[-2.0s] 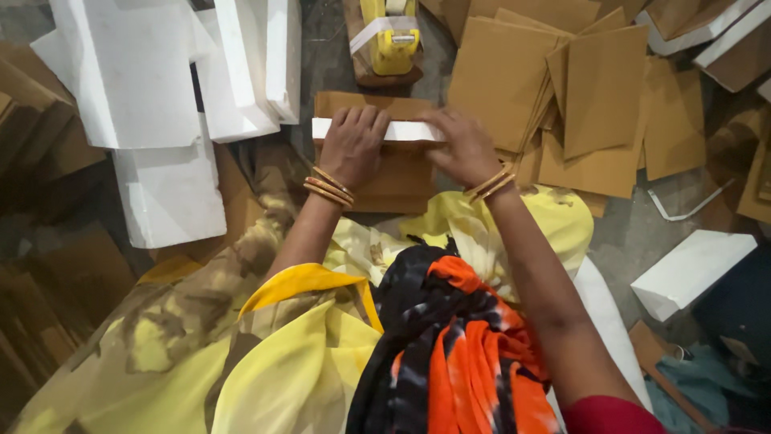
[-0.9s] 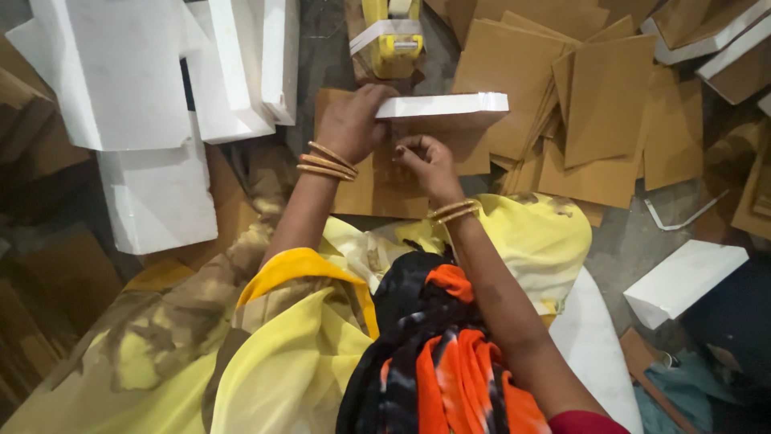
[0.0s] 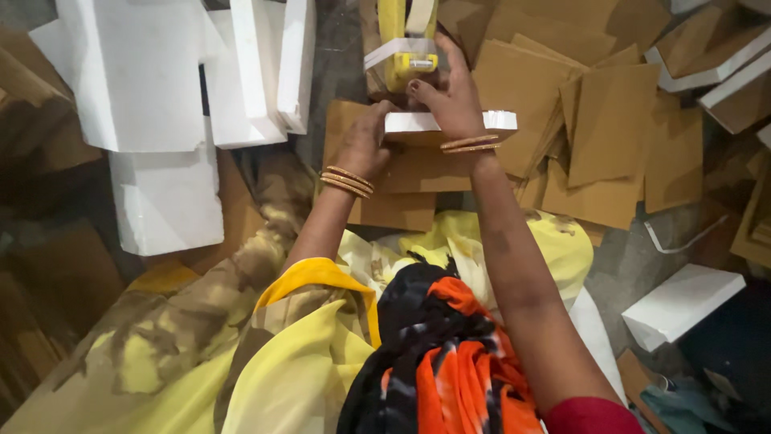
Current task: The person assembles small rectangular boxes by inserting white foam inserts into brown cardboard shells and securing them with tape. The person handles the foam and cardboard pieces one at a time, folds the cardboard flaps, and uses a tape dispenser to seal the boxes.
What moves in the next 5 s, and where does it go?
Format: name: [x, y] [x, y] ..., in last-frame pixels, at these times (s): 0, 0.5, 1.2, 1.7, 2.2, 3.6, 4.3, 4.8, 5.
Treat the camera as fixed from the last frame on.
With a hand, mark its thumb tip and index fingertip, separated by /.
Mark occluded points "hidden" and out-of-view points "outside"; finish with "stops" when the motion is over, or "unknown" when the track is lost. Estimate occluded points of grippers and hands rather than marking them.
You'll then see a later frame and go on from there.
foam corner piece covered with brown cardboard: [443, 140] [443, 166] [448, 165] [449, 165] [420, 137] [365, 131] [371, 131] [371, 138] [376, 159]
left hand: [381, 146]/[393, 113] [392, 169]/[392, 138] [416, 176]/[411, 140] [392, 171]/[392, 140] [385, 147]/[381, 114] [381, 118]/[387, 91] [378, 122]/[393, 93] [383, 132]/[397, 105] [390, 160]/[404, 136]
right hand: [415, 88]/[435, 39] [404, 125]/[414, 80] [407, 131]/[407, 98] [414, 165]/[410, 134] [441, 170]/[452, 155] [415, 132]/[414, 130] [436, 91]/[444, 50] [416, 101]/[431, 51] [424, 138]/[429, 98]

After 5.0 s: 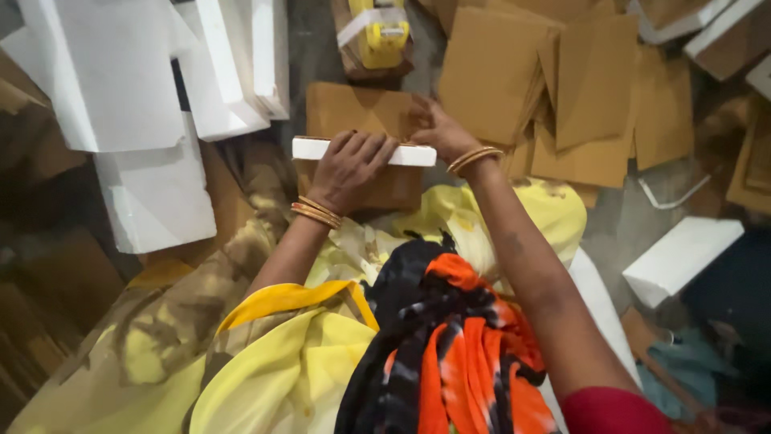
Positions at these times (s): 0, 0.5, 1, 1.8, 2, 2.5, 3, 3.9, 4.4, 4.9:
foam corner piece covered with brown cardboard: [364, 162] [369, 159] [423, 154] [430, 141] [430, 138] [433, 147] [437, 166] [435, 176] [350, 167] outside
left hand: [378, 161]/[391, 137] [381, 158]/[393, 136] [362, 148]/[371, 129] [374, 147]/[376, 116] [385, 148]/[375, 117] [380, 158]/[377, 123] [380, 170]/[380, 139] [398, 187]/[384, 153] [306, 207]/[278, 179] unknown
right hand: [412, 137]/[414, 97] [426, 167]/[417, 137] [461, 78]/[442, 58] [387, 159]/[382, 153] [384, 160]/[380, 154] [395, 99]/[409, 53] [385, 121]/[392, 72] [386, 134]/[383, 107] [441, 142]/[442, 134] [504, 211]/[507, 203]

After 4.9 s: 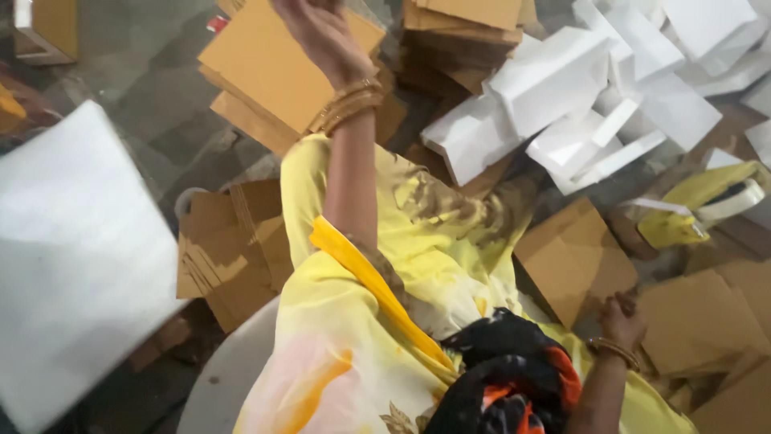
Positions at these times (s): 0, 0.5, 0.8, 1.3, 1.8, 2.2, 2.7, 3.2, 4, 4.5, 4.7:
white L-shaped foam piece: [584, 142] [584, 142] [428, 49] [414, 47] [549, 170] [511, 189] [505, 201] [500, 185] [518, 157] stops
creased brown cardboard sheet: [576, 263] [576, 263] [576, 263] [576, 263] [576, 263] [576, 263] [704, 119] hidden hidden hidden hidden
brown cardboard sheet: [699, 319] [699, 319] [699, 319] [699, 319] [699, 319] [699, 319] [699, 319] [699, 319] [699, 319] [661, 147] [660, 145]
right hand: [612, 291]/[617, 286] [580, 241]/[587, 233] [540, 206]/[546, 195] [549, 196]/[553, 189] [650, 209]/[617, 182] [559, 211]/[575, 193] [566, 207]/[575, 195] [560, 188]/[602, 168] [668, 182]/[721, 178] [606, 154]/[695, 151] [603, 157]/[690, 147]

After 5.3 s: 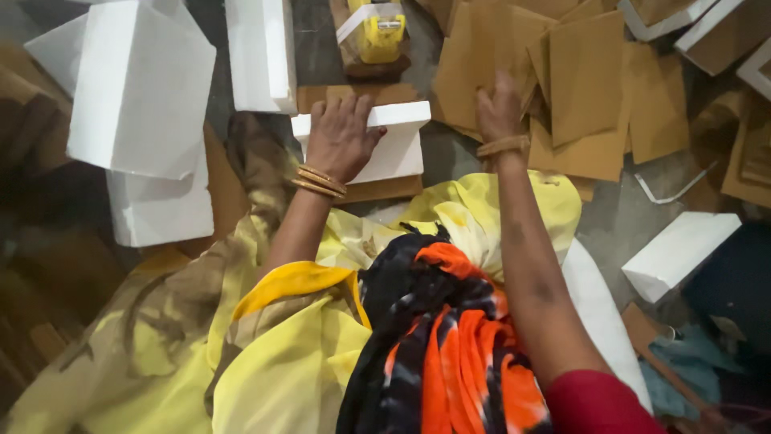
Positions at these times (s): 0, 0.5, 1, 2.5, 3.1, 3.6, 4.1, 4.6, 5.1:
white L-shaped foam piece: [367, 137] [327, 188] [381, 136] [364, 121] [363, 121] [362, 123] [365, 121] [366, 122] [371, 129]
brown cardboard sheet: [492, 58] [380, 171] [365, 184] [378, 160] [367, 165] [362, 169] [360, 167] [359, 165] [367, 170]
left hand: [384, 133]/[369, 101] [363, 127]/[362, 119] [378, 146]/[374, 119] [356, 125]/[360, 110] [354, 127]/[357, 112] [358, 133]/[358, 112] [353, 130]/[358, 112] [359, 129]/[362, 112] [363, 132]/[366, 112]
right hand: [484, 90]/[486, 67] [398, 203]/[382, 175] [387, 213]/[369, 180] [392, 129]/[407, 103] [398, 45]/[397, 49] [410, 139]/[410, 132] [427, 96]/[432, 57] [393, 94]/[402, 38] [407, 108]/[403, 95]

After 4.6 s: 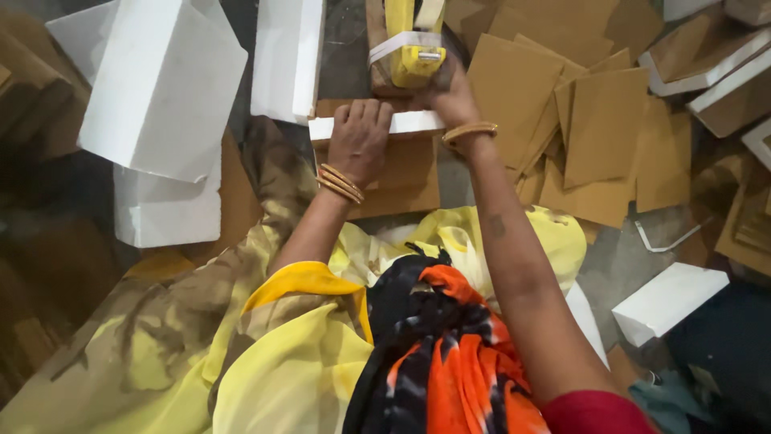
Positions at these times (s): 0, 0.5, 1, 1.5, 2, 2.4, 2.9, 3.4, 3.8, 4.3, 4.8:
white L-shaped foam piece: [388, 123] [392, 131] [388, 130] [417, 127] [433, 128] [454, 121] [452, 124] [456, 126] [461, 131] [448, 140] [449, 148]
brown cardboard sheet: [390, 160] [391, 167] [388, 167] [408, 162] [428, 164] [448, 155] [448, 158] [442, 164] [435, 169] [426, 178] [429, 186]
left hand: [381, 130]/[386, 113] [383, 133]/[389, 114] [382, 134]/[391, 114] [359, 138]/[368, 107] [374, 140]/[381, 109] [393, 126]/[403, 100] [395, 134]/[399, 105] [397, 137]/[405, 106] [396, 143]/[405, 115] [395, 161]/[396, 127] [393, 171]/[408, 137]
right hand: [416, 100]/[430, 47] [425, 116]/[422, 103] [436, 136]/[432, 126] [456, 153]/[457, 134] [449, 30]/[443, 38] [406, 151]/[402, 147] [402, 153]/[399, 148] [424, 77]/[446, 31] [407, 92]/[430, 43] [394, 114]/[392, 102] [394, 122]/[393, 107]

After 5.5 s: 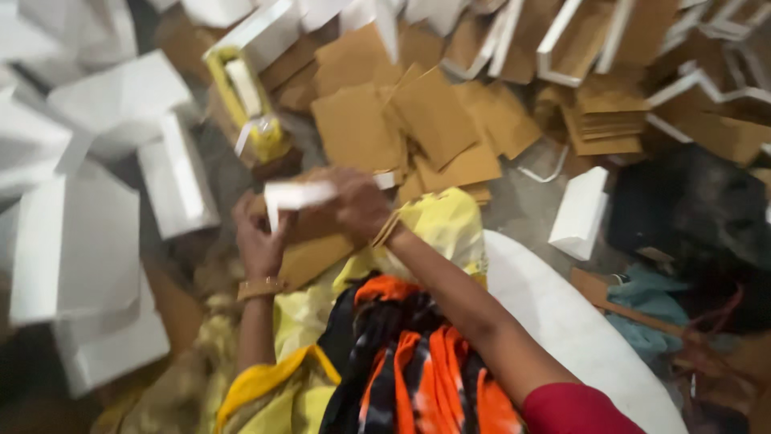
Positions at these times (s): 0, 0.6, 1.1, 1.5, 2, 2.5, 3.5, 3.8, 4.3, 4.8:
white L-shaped foam piece: [320, 193] [296, 185] [273, 205] [275, 203] [270, 200] [273, 196] [285, 214] [289, 216] [294, 212] [304, 197]
creased brown cardboard sheet: hidden hidden hidden hidden hidden hidden [263, 206] [273, 202] [290, 199] hidden
brown cardboard sheet: [319, 227] [320, 207] [294, 228] [297, 227] [292, 230] [295, 225] [299, 234] [302, 234] [308, 236] [311, 231]
left hand: [291, 220]/[261, 203] [279, 215]/[268, 189] [272, 214]/[263, 189] [273, 215]/[263, 187] [264, 212]/[261, 186] [266, 214]/[264, 184] [284, 219]/[281, 195] [287, 221]/[285, 197] [279, 223]/[277, 198] [250, 228]/[255, 204]
right hand: [319, 208]/[317, 185] [353, 214]/[357, 206] [331, 203]/[343, 177] [262, 120]/[263, 125] [317, 201]/[315, 201] [329, 189]/[323, 158] [310, 178]/[301, 132] [312, 167]/[310, 134] [337, 208]/[326, 179] [296, 112]/[291, 117]

